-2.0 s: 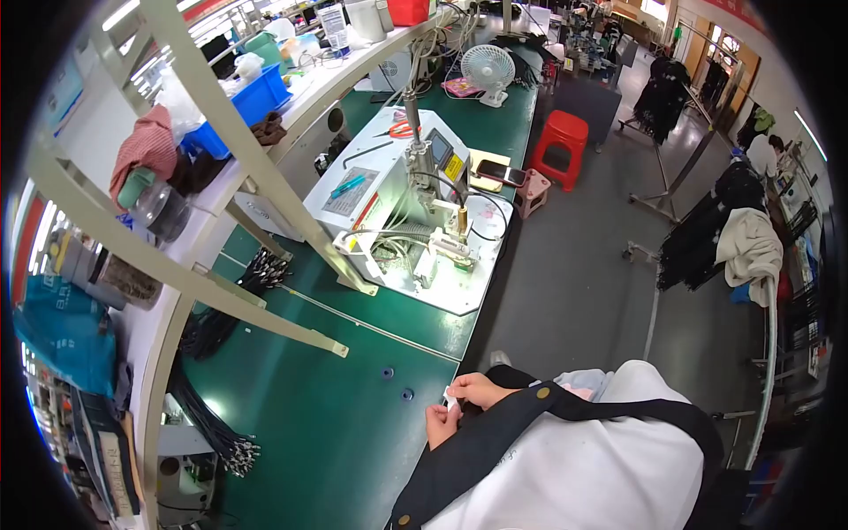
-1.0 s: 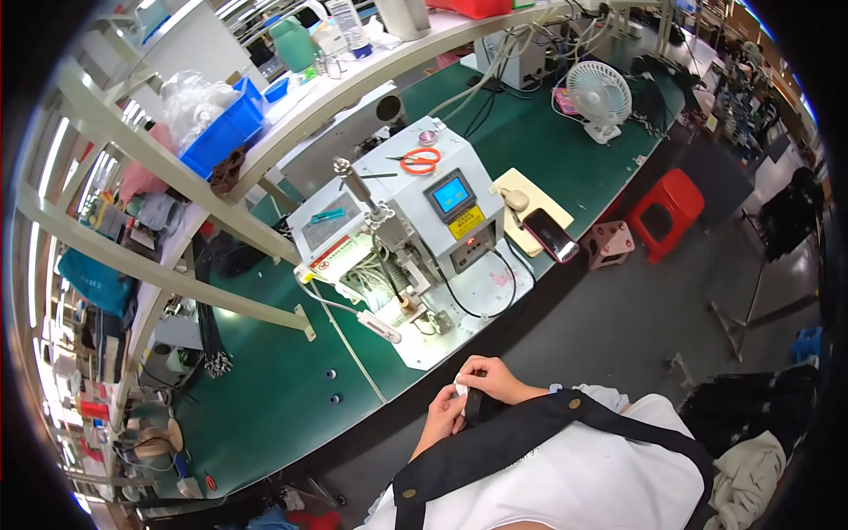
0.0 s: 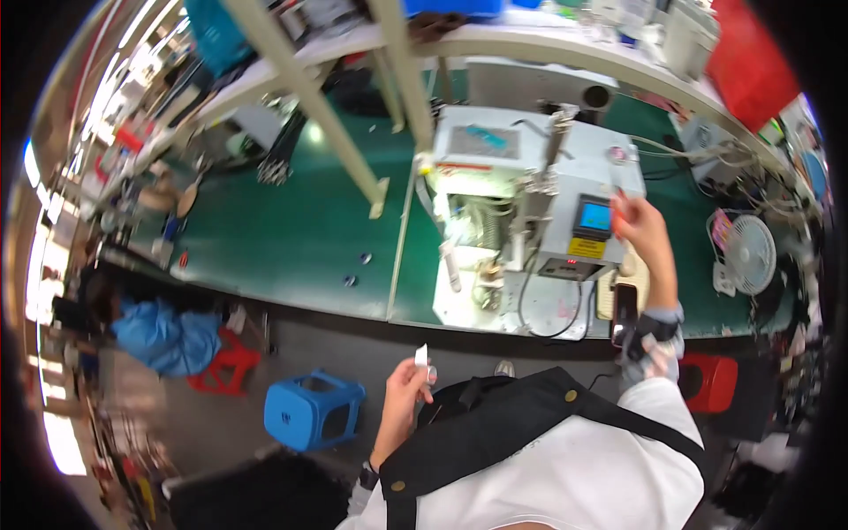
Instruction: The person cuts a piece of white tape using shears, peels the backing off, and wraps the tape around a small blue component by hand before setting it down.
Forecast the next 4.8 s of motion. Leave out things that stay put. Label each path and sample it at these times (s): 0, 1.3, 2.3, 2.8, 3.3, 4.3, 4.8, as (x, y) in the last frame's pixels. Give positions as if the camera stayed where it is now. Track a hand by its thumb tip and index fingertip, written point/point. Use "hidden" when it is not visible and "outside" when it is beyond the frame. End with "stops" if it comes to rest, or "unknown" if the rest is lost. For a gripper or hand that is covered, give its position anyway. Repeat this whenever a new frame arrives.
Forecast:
white tape strip: (423, 358) (309, 343) (280, 290) (289, 301) (279, 294) (259, 295) (255, 287)
orange-handled shears: (617, 215) (289, 316) (264, 262) (274, 279) (289, 270) (254, 278) (254, 271)
left hand: (424, 369)/(427, 361) (309, 351)/(316, 339) (279, 293)/(286, 273) (286, 299)/(295, 284) (276, 298)/(284, 280) (253, 303)/(268, 283) (250, 293)/(263, 270)
right hand: (617, 215)/(622, 216) (300, 324)/(309, 319) (277, 270)/(285, 268) (292, 285)/(291, 276) (298, 272)/(307, 278) (265, 297)/(288, 303) (266, 291)/(289, 298)

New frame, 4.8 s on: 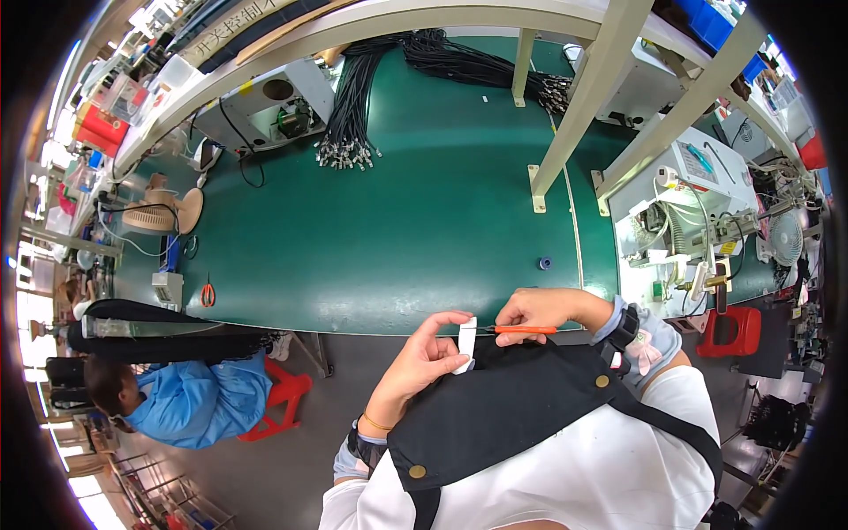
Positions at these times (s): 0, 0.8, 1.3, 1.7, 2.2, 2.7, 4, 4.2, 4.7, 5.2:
white tape strip: (466, 344) (467, 343) (466, 344) (467, 345) (467, 350) (470, 350) (460, 323) (459, 324) (458, 328) (454, 342)
orange-handled shears: (514, 330) (519, 328) (516, 330) (515, 330) (518, 334) (523, 333) (498, 293) (486, 305) (476, 293) (515, 324)
small white tape piece: hidden hidden hidden hidden (475, 322) (478, 317) (449, 289) (460, 291) (465, 300) (470, 310)
left hand: (467, 357)/(465, 313) (466, 365)/(468, 310) (463, 363)/(461, 300) (463, 364)/(461, 298) (464, 363)/(461, 296) (466, 363)/(459, 290) (459, 334)/(425, 274) (462, 335)/(429, 275) (463, 334)/(421, 274) (458, 351)/(432, 275)
right hand: (497, 347)/(523, 344) (500, 346)/(526, 337) (497, 348)/(526, 340) (501, 345)/(529, 336) (501, 347)/(525, 337) (504, 348)/(520, 336) (467, 308)/(487, 301) (461, 311)/(480, 300) (457, 305)/(477, 289) (490, 343)/(508, 326)

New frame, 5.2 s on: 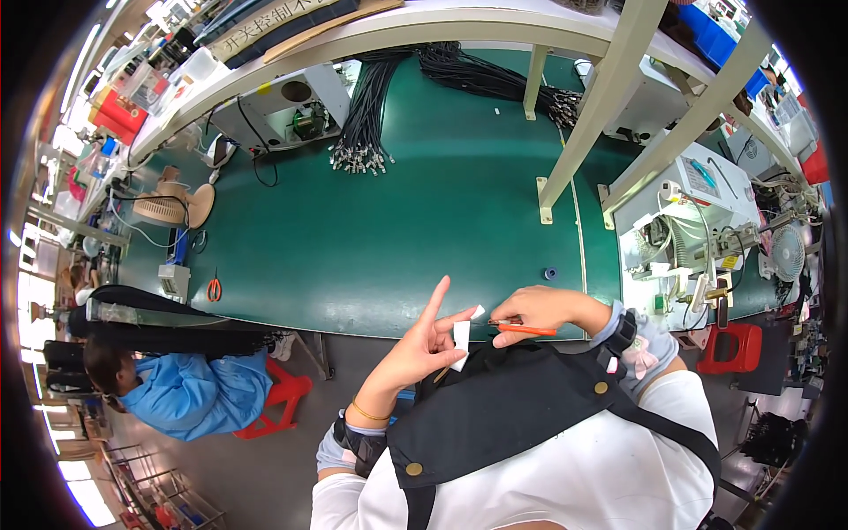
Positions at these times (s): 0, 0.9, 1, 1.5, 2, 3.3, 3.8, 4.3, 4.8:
white tape strip: (460, 343) (469, 345) (469, 345) (467, 360) (473, 343) (436, 276) (410, 260) (417, 259) (422, 260)
orange-handled shears: (519, 329) (513, 331) (512, 332) (513, 336) (517, 289) (512, 240) (461, 256) (465, 255) (480, 262)
small white tape piece: (477, 313) (487, 316) (487, 316) (487, 314) (473, 292) (482, 252) (430, 273) (434, 272) (438, 275)
small white tape piece: hidden hidden hidden (471, 325) (462, 306) (413, 263) (382, 260) (389, 259) (390, 260)
left hand: (463, 353)/(441, 278) (469, 354)/(458, 279) (469, 356)/(459, 279) (464, 360)/(461, 285) (470, 348)/(436, 273) (429, 279)/(398, 242) (425, 273)/(363, 240) (433, 275)/(370, 237) (438, 272)/(367, 240)
right hand: (495, 346)/(512, 331) (494, 352)/(525, 329) (495, 353)/(524, 330) (493, 355)/(507, 342) (487, 297)/(508, 294) (486, 247)/(503, 251) (433, 269)/(456, 267) (437, 269)/(458, 261) (444, 271)/(470, 264)

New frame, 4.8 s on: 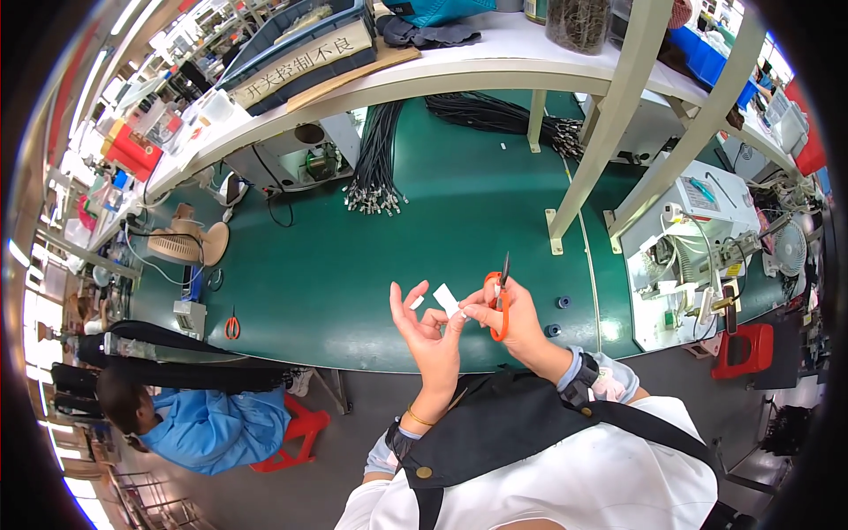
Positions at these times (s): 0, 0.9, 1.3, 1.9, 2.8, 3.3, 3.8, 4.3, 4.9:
white tape strip: (447, 301) (483, 321) (456, 306) (455, 307) (469, 321) (463, 329) (463, 342) (478, 355) (480, 359)
orange-handled shears: (501, 299) (490, 284) (504, 293) (510, 291) (499, 296) (478, 296) (521, 339) (518, 344) (519, 348)
small white tape piece: (462, 314) (495, 335) (471, 321) (468, 319) hidden hidden hidden hidden hidden
small white tape piece: (416, 302) (455, 313) (472, 317) (470, 313) hidden hidden hidden hidden hidden
left hand: (462, 311)/(393, 284) (490, 333)/(428, 279) (466, 317)/(398, 280) (467, 318)/(396, 283) (469, 330)/(416, 290) (470, 337)/(420, 294) (466, 349)/(424, 295) (480, 363)/(447, 300) (483, 364)/(453, 303)
right hand: (468, 310)/(491, 302) (465, 293)/(485, 280) (479, 311)/(496, 297) (475, 307)/(494, 293) (471, 305)/(486, 301) (461, 309)/(484, 299) (501, 352)/(519, 343) (498, 363)/(517, 350) (503, 366)/(525, 352)

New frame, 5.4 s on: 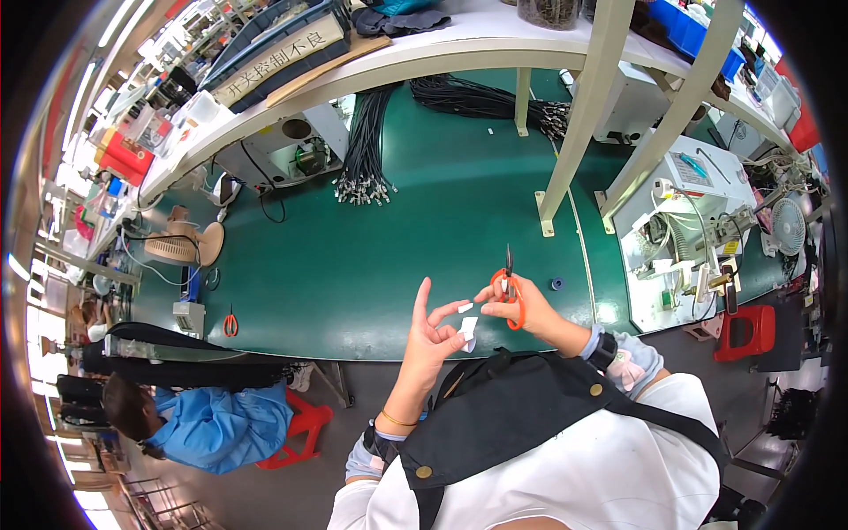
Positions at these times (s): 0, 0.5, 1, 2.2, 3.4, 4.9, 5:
white tape strip: (468, 333) (467, 327) (461, 311) (455, 306) (457, 323) (460, 341) (459, 341)
orange-handled shears: (507, 291) (501, 290) (494, 288) (496, 294) (510, 322) (496, 329) (495, 329)
left hand: (468, 336)/(428, 282) (470, 334)/(426, 280) (461, 315)/(406, 273) (459, 313)/(398, 278) (460, 332)/(412, 283) (458, 342)/(427, 294) (457, 342)/(427, 295)
right hand: (484, 310)/(500, 301) (473, 298)/(493, 288) (470, 317)/(491, 295) (466, 305)/(485, 299) (490, 337)/(503, 323) (481, 345)/(505, 329) (480, 345)/(504, 330)

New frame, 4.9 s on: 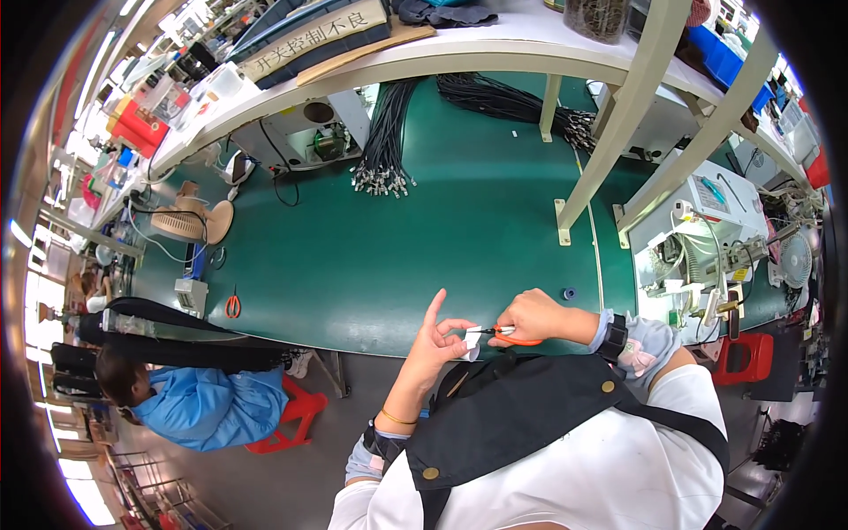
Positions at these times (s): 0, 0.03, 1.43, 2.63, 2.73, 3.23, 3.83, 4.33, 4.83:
white tape strip: (472, 343) (471, 343) (464, 358) (419, 372) (414, 371) (408, 370) (406, 372) (386, 378) (394, 385)
orange-handled shears: (507, 334) (506, 334) (501, 343) (441, 315) (431, 322) (424, 336) (424, 332) (411, 346) (406, 365)
small white tape piece: (473, 329) (472, 330) (467, 338) (417, 346) (417, 357) (412, 371) hidden hidden hidden
left hand: (470, 344)/(441, 293) (469, 345)/(441, 294) (461, 357)/(436, 302) (413, 372)/(372, 353) (410, 373)/(365, 355) (410, 372)/(360, 357) (406, 372)/(357, 363) (392, 378)/(341, 378) (401, 383)/(354, 380)
right hand: (492, 348)/(515, 335) (490, 349)/(514, 335) (485, 357)/(509, 344) (419, 338)/(436, 323) (420, 345)/(434, 328) (415, 370)/(423, 343) (409, 361)/(419, 337) (397, 370)/(408, 352) (398, 388)/(407, 373)

